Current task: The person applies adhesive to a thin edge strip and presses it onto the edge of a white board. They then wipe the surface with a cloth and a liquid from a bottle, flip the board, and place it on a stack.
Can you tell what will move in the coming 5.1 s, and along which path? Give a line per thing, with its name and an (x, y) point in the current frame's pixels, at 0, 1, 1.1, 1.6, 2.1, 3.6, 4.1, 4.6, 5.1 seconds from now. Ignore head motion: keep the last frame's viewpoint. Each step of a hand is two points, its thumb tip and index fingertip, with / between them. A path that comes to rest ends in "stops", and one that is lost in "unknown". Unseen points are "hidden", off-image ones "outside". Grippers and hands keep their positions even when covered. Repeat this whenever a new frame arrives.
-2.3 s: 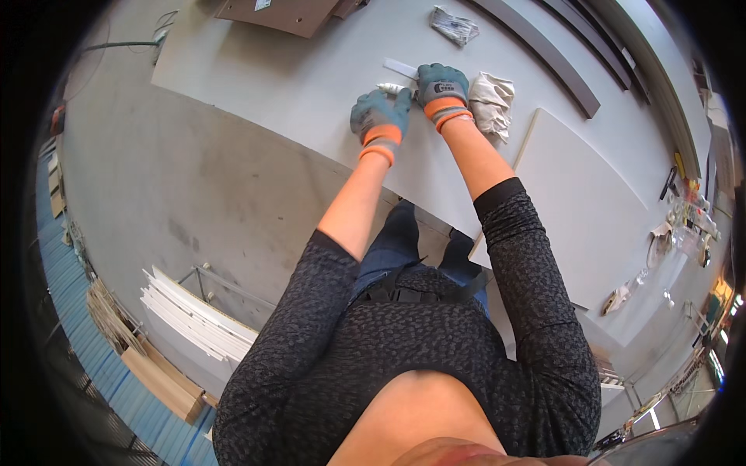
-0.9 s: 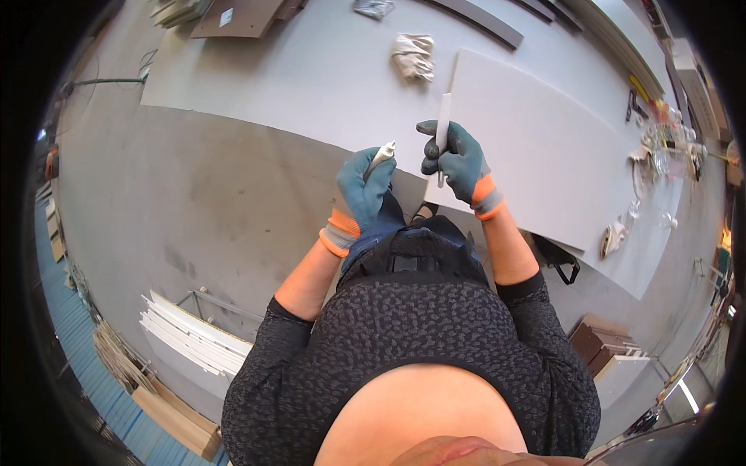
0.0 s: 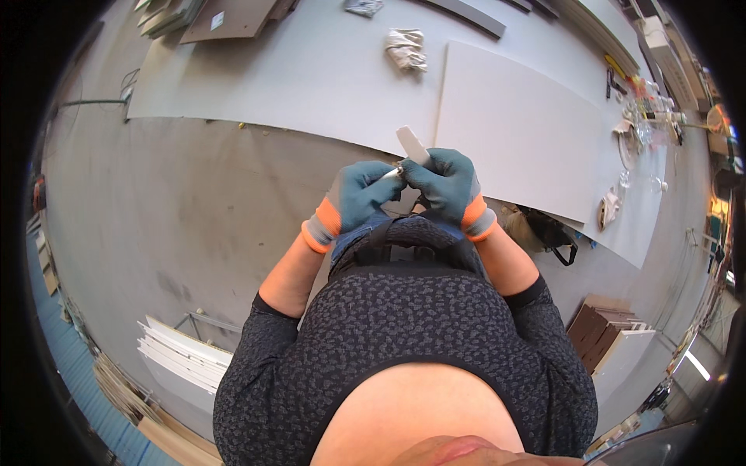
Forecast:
small white adhesive tube: (389, 175) hidden hidden (332, 171) (330, 170) (286, 128) (279, 140) (276, 138) (277, 145)
thin white edge strip: (416, 149) (331, 129) (330, 128) (353, 130) (354, 139) (429, 45) (330, 121) (313, 126) (311, 131)
small white tube cap: (400, 170) hidden hidden hidden hidden (399, 86) stops
left hand: (400, 178)/(404, 184) (327, 164)/(321, 156) (328, 165)/(322, 158) (330, 174)/(322, 169) (337, 170)/(335, 166) (285, 136)/(301, 127) (279, 149)/(288, 129) (282, 155)/(285, 132) (292, 172)/(286, 137)
right hand: (404, 166)/(402, 173) (326, 142)/(340, 157) (328, 143)/(341, 157) (341, 145)/(346, 159) (342, 151)/(351, 165) (405, 58)/(411, 54) (347, 136)/(331, 107) (344, 134)/(317, 104) (340, 139)/(315, 111)

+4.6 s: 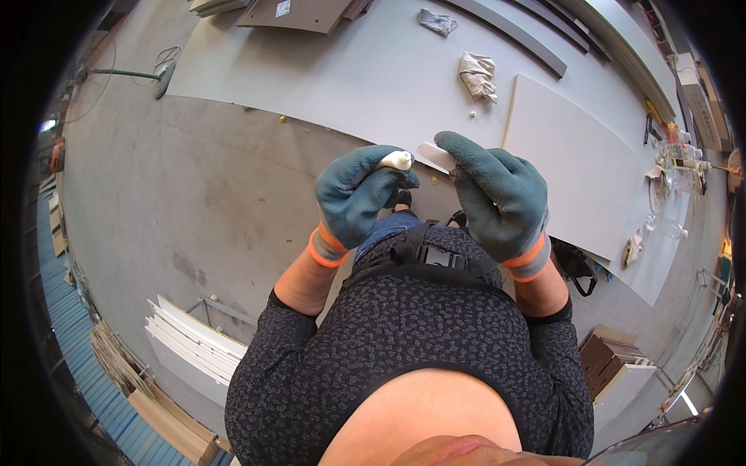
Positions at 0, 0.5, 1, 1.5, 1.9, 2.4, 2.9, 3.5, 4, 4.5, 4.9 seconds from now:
small white adhesive tube: (394, 161) (395, 168) (392, 172) (390, 175) (390, 176) (389, 176) (392, 177) (402, 132) (428, 109) stops
thin white edge strip: (438, 158) (436, 164) (430, 168) (428, 171) (427, 172) (427, 173) (429, 177) (467, 183) (486, 235) (478, 230) (480, 227)
left hand: (399, 179)/(405, 156) (409, 200)/(405, 162) (407, 208)/(403, 168) (399, 196)/(401, 169) (405, 207)/(402, 172) (405, 208)/(400, 169) (410, 215)/(403, 172) (404, 135)/(411, 137) (434, 112)/(429, 107) stops
right hand: (465, 173)/(449, 139) (461, 177)/(446, 146) (456, 181)/(438, 150) (455, 185)/(436, 153) (454, 186)/(436, 155) (452, 186)/(435, 155) (454, 192)/(435, 160) (476, 192)/(461, 189) (492, 246)/(498, 231) (480, 235)/(481, 237) (482, 233)/(482, 235)

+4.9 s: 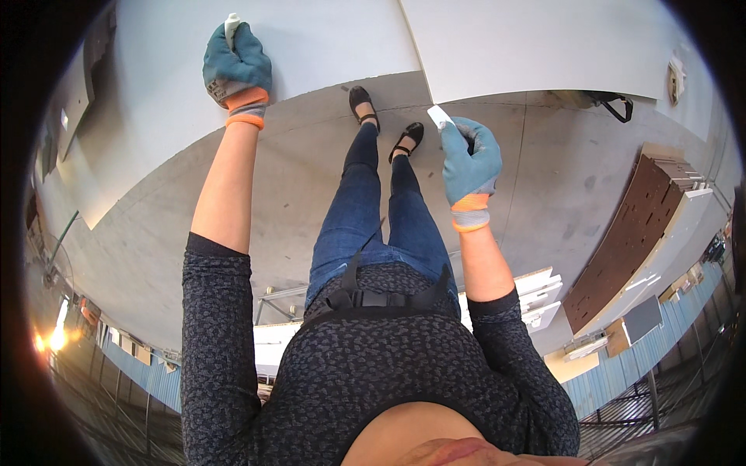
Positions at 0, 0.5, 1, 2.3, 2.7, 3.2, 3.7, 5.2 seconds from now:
small white adhesive tube: (231, 27) (231, 27) (231, 27) (230, 28) (231, 27) (230, 28) (230, 29) (421, 236)
thin white edge strip: (442, 119) (441, 117) (442, 116) (439, 120) (444, 121) (454, 118) (450, 112) (496, 239)
left hand: (245, 25)/(237, 26) (245, 25)/(237, 25) (246, 26)/(237, 27) (249, 24)/(234, 26) (247, 24)/(241, 29) (246, 25)/(237, 27) (250, 24)/(234, 27) (433, 260)/(443, 218)
right hand: (448, 128)/(451, 128) (447, 127)/(452, 127) (447, 126)/(452, 126) (448, 125)/(450, 127) (444, 132)/(454, 122) (461, 133)/(460, 122) (458, 124)/(459, 113) (504, 254)/(499, 226)

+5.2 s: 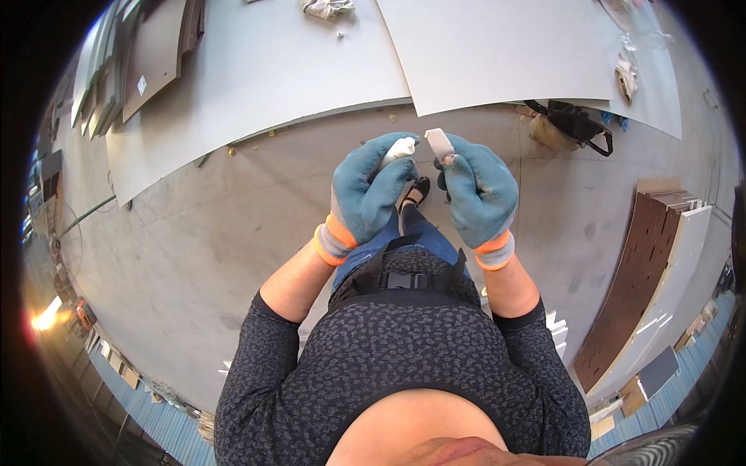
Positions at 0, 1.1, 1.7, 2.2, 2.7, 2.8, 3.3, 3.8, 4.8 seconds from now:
small white adhesive tube: (397, 150) (406, 173) (399, 161) (401, 163) (412, 168) (414, 170) (414, 172) (414, 178) (423, 171)
thin white edge strip: (442, 147) (439, 176) (443, 166) (431, 177) (453, 163) (452, 165) (442, 173) (439, 175) (455, 164)
left hand: (404, 163)/(411, 144) (412, 185)/(419, 166) (403, 173)/(414, 156) (406, 174)/(416, 157) (416, 180)/(425, 161) (419, 181)/(428, 163) (419, 183)/(427, 167) (419, 189)/(429, 171) (427, 181)/(435, 165)
right hand: (450, 159)/(441, 137) (444, 195)/(443, 166) (456, 186)/(453, 156) (449, 191)/(443, 162) (463, 179)/(456, 154) (462, 181)/(455, 157) (453, 193)/(448, 162) (455, 195)/(451, 165) (462, 181)/(456, 154)

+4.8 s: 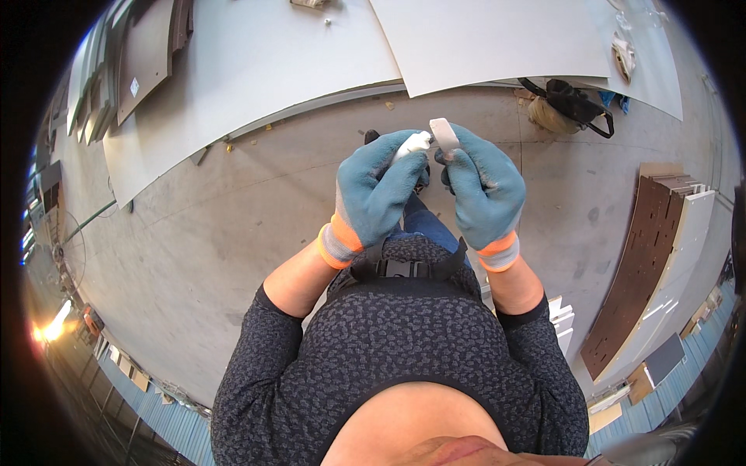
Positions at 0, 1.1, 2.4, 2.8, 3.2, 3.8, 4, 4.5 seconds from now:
small white adhesive tube: (411, 146) (377, 137) (358, 124) (364, 122) (363, 122) (369, 123) (373, 126) (377, 129)
thin white edge strip: (445, 137) (432, 117) (402, 114) (428, 101) (425, 103) (397, 113) (399, 112) (405, 116)
left hand: (416, 156)/(425, 140) (383, 140)/(391, 138) (363, 124)/(373, 120) (367, 122)/(378, 118) (367, 121)/(378, 118) (373, 124)/(382, 119) (376, 130)/(383, 121) (379, 136)/(381, 121)
right hand: (453, 154)/(446, 127) (437, 128)/(439, 121) (408, 119)/(408, 115) (435, 104)/(436, 115) (430, 107)/(433, 114) (412, 123)/(408, 98) (415, 119)/(409, 96) (422, 121)/(414, 100)

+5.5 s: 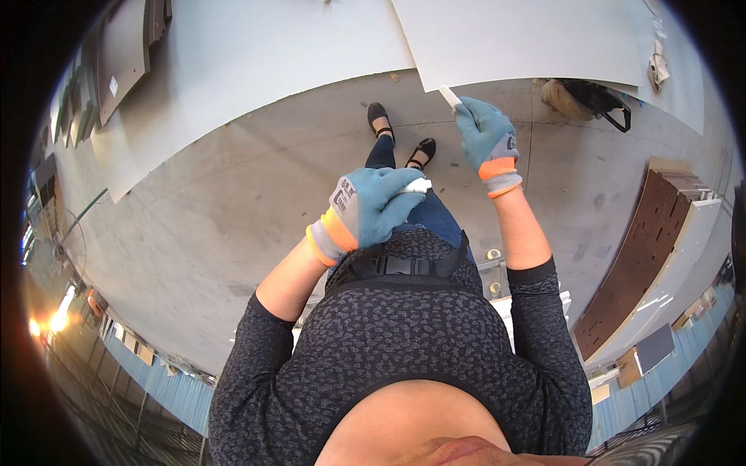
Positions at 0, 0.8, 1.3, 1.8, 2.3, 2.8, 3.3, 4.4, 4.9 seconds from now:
small white adhesive tube: (414, 186) (400, 174) (408, 206) (412, 209) (409, 200) (408, 197) (410, 196) (412, 193) (415, 192)
thin white edge strip: (451, 98) (397, 117) (414, 100) (372, 119) (441, 90) (435, 94) (439, 95) (434, 94) (406, 120)
left hand: (415, 197)/(420, 178) (402, 183)/(407, 165) (407, 217)/(417, 194) (414, 218)/(421, 200) (411, 209)/(417, 190) (407, 206)/(414, 186) (410, 206)/(417, 186) stops
right hand: (457, 110)/(459, 96) (402, 126)/(404, 113) (419, 108)/(425, 101) (379, 127)/(381, 115) (441, 94)/(448, 99) (437, 102)/(445, 109) (441, 101)/(449, 111) (436, 101)/(444, 112) (408, 127)/(417, 137)

